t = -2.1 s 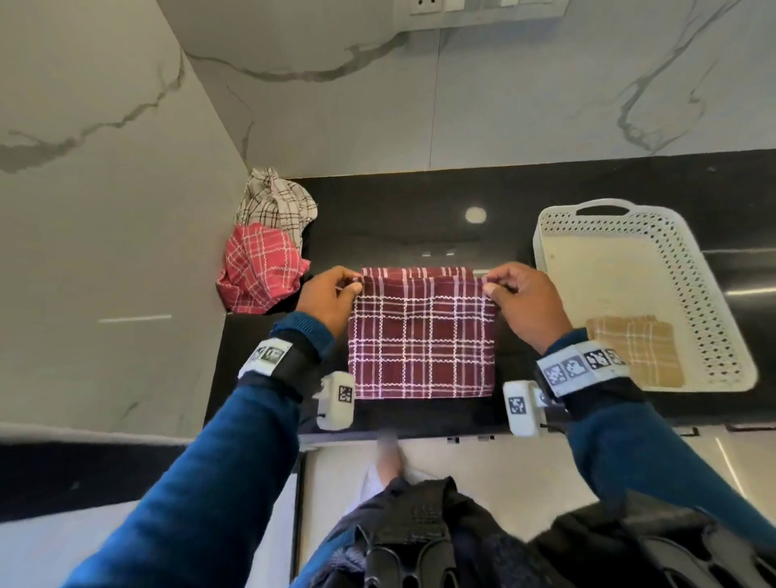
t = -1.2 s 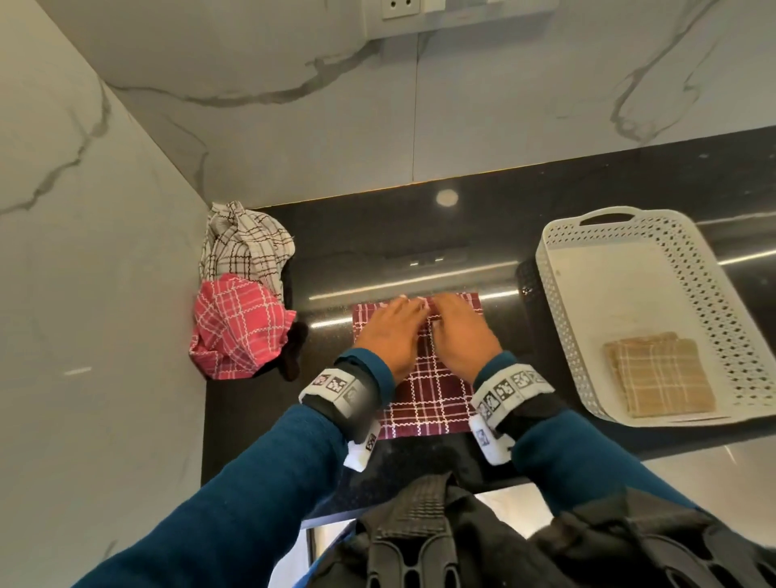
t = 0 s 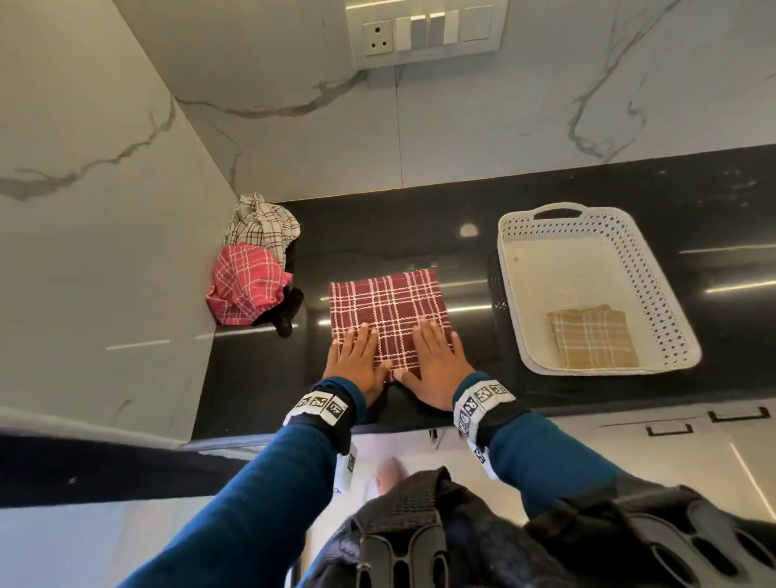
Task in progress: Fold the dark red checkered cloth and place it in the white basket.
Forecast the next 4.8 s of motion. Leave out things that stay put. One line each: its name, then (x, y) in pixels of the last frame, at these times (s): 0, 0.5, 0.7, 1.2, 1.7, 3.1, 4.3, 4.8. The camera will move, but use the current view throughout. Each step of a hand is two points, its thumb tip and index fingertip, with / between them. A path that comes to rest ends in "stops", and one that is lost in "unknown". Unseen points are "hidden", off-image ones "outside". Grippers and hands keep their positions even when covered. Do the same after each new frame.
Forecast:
dark red checkered cloth: (390, 325) (394, 341) (396, 343) (395, 344) (398, 353) (401, 350) (380, 353) (374, 357)
left hand: (389, 359)/(374, 328) (371, 400)/(368, 356) (374, 401)/(368, 356) (364, 404)/(372, 360) (359, 409)/(365, 371) (343, 337)/(337, 335) (354, 371)/(374, 330) (356, 400)/(367, 357)
right hand: (398, 374)/(417, 326) (418, 411)/(436, 351) (417, 408)/(433, 352) (438, 402)/(433, 355) (462, 402)/(439, 366) (451, 315)/(458, 325) (411, 395)/(417, 389) (408, 394)/(382, 356)

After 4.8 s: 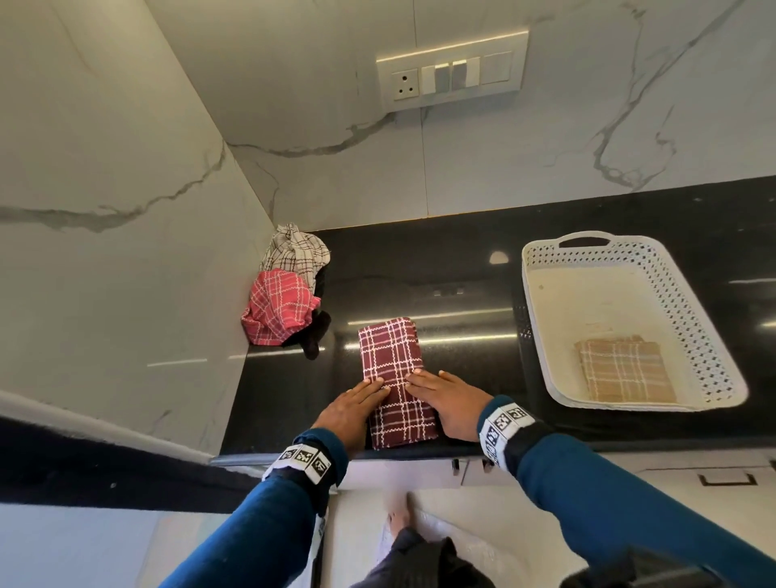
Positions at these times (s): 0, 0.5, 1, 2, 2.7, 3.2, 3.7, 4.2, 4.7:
dark red checkered cloth: (395, 382) (393, 370) (394, 360) (395, 358) (394, 351) (396, 357) (466, 310) (637, 314) (646, 362)
left hand: (377, 424)/(389, 382) (379, 409)/(387, 384) (374, 368)/(376, 368) (375, 347)/(369, 348) (394, 366)/(397, 336) (392, 360)/(375, 366) (456, 311)/(455, 316) (607, 324)/(590, 319) (608, 377)/(584, 370)
right hand: (429, 421)/(404, 381) (437, 424)/(406, 382) (409, 367)/(410, 360) (422, 331)/(431, 362) (397, 370)/(409, 338) (423, 367)/(431, 373) (485, 316)/(487, 311) (652, 311)/(647, 314) (666, 366)/(663, 355)

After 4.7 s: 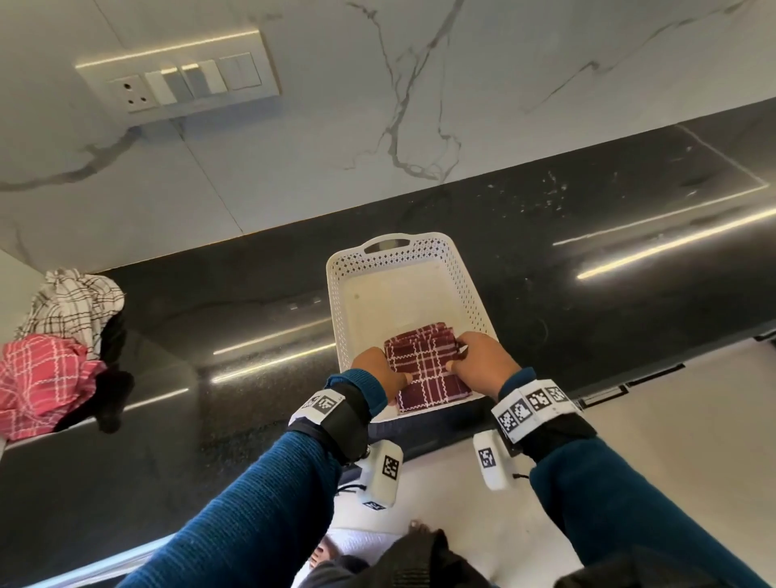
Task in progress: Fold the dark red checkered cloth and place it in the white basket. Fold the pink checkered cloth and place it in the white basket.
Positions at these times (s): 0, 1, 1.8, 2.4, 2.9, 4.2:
dark red checkered cloth: (427, 366) (404, 370) stops
pink checkered cloth: (44, 384) (31, 381) (36, 387) (71, 398) (69, 407) (45, 256)
left hand: (411, 382)/(395, 377) (64, 412)/(52, 401) (51, 373)/(57, 381) (111, 365)/(122, 372) (112, 377)/(110, 360) outside
right hand: (450, 362)/(452, 350) (206, 424)/(218, 381) (205, 421)/(214, 376) (114, 400)/(112, 378) (116, 371)/(108, 378) (116, 89)/(130, 93)

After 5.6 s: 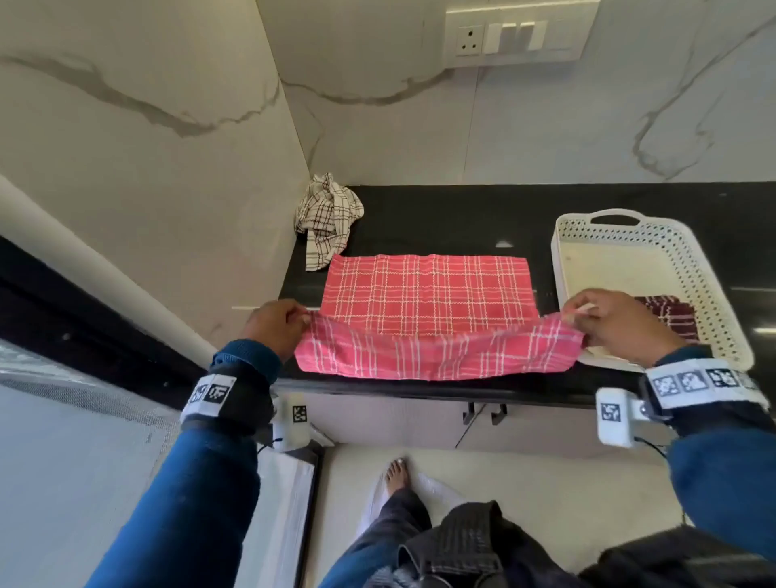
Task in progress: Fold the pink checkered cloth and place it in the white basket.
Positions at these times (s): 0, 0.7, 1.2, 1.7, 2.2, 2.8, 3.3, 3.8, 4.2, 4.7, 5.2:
pink checkered cloth: (433, 315) (426, 307) (423, 302) (429, 305) (429, 305) (429, 305) (429, 305) (433, 307) (420, 294) (426, 279) (429, 284)
left hand: (304, 311)/(308, 316) (335, 258)/(339, 262) (352, 253)/(353, 242) (378, 284)/(370, 259) (398, 307)/(395, 278) (407, 340)/(404, 309) (366, 342)/(353, 317) (361, 301)/(361, 290) (358, 294)/(361, 290) (383, 325)/(390, 319) (375, 354)/(372, 347)
right hand: (566, 313)/(564, 313) (530, 258)/(527, 267) (502, 251)/(509, 238) (471, 279)/(506, 261) (431, 307)/(458, 282) (419, 350)/(433, 318) (485, 351)/(520, 329) (451, 334)/(471, 323) (434, 276)/(457, 262) (428, 260)/(437, 241) (471, 363)/(475, 363)

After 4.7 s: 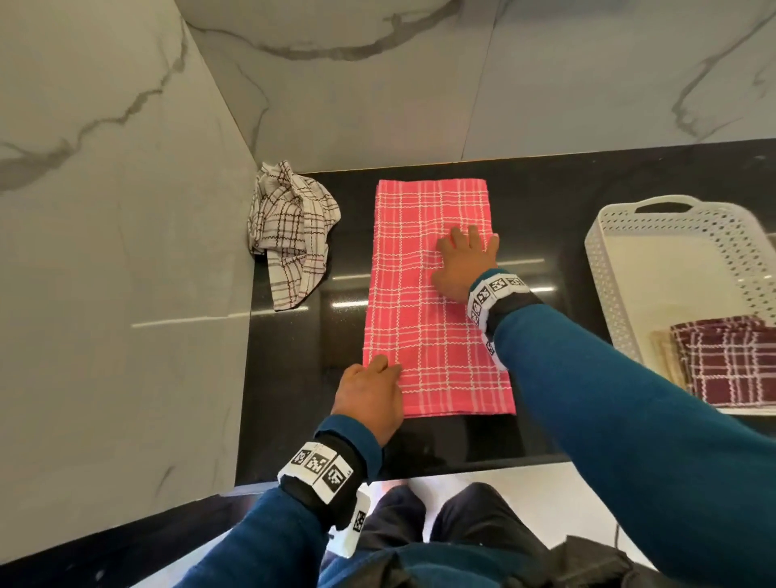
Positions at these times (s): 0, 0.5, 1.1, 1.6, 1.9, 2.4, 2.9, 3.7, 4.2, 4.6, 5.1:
pink checkered cloth: (433, 295) (444, 312) (455, 324) (462, 331) (466, 337) (479, 346) (487, 379) (449, 324) stops
left hand: (397, 381)/(402, 365) (393, 422)/(387, 410) (414, 428)/(401, 437) (408, 424)/(387, 413) (428, 442)/(423, 430) (416, 445)/(414, 442) (395, 384)/(399, 387) (393, 263)/(393, 264) (433, 280)/(438, 256) (409, 314)/(394, 277) (428, 367)/(412, 324)
right hand: (437, 275)/(442, 244) (517, 419)/(519, 416) (536, 424)/(537, 423) (552, 420)/(552, 421) (551, 450)/(533, 427) (560, 444)/(559, 432) (584, 392)/(575, 383) (509, 264)/(507, 267) (473, 280)/(470, 258) (484, 309)/(520, 274) (479, 366)/(504, 321)

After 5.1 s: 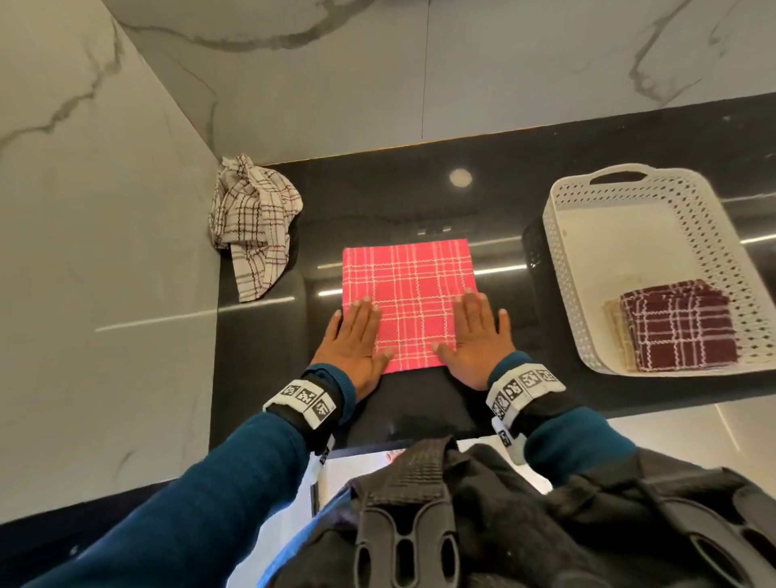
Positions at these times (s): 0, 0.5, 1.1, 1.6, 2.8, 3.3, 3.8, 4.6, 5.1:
pink checkered cloth: (410, 304) (410, 304) (419, 335) (427, 357) (425, 344) (420, 341) (414, 357) (415, 345) (419, 342)
left hand: (388, 349)/(372, 308) (413, 364)/(393, 325) (378, 418)/(393, 390) (370, 372)/(360, 380) (355, 318)/(331, 333) (413, 367)/(387, 323) (379, 398)/(397, 349) (404, 385)/(407, 366) (397, 338)/(392, 337)
right hand: (438, 346)/(464, 301) (422, 379)/(435, 328) (474, 407)/(472, 359) (498, 355)/(495, 362) (498, 327)/(504, 323) (439, 361)/(441, 316) (451, 400)/(460, 408) (447, 391)/(431, 369) (438, 340)/(436, 330)

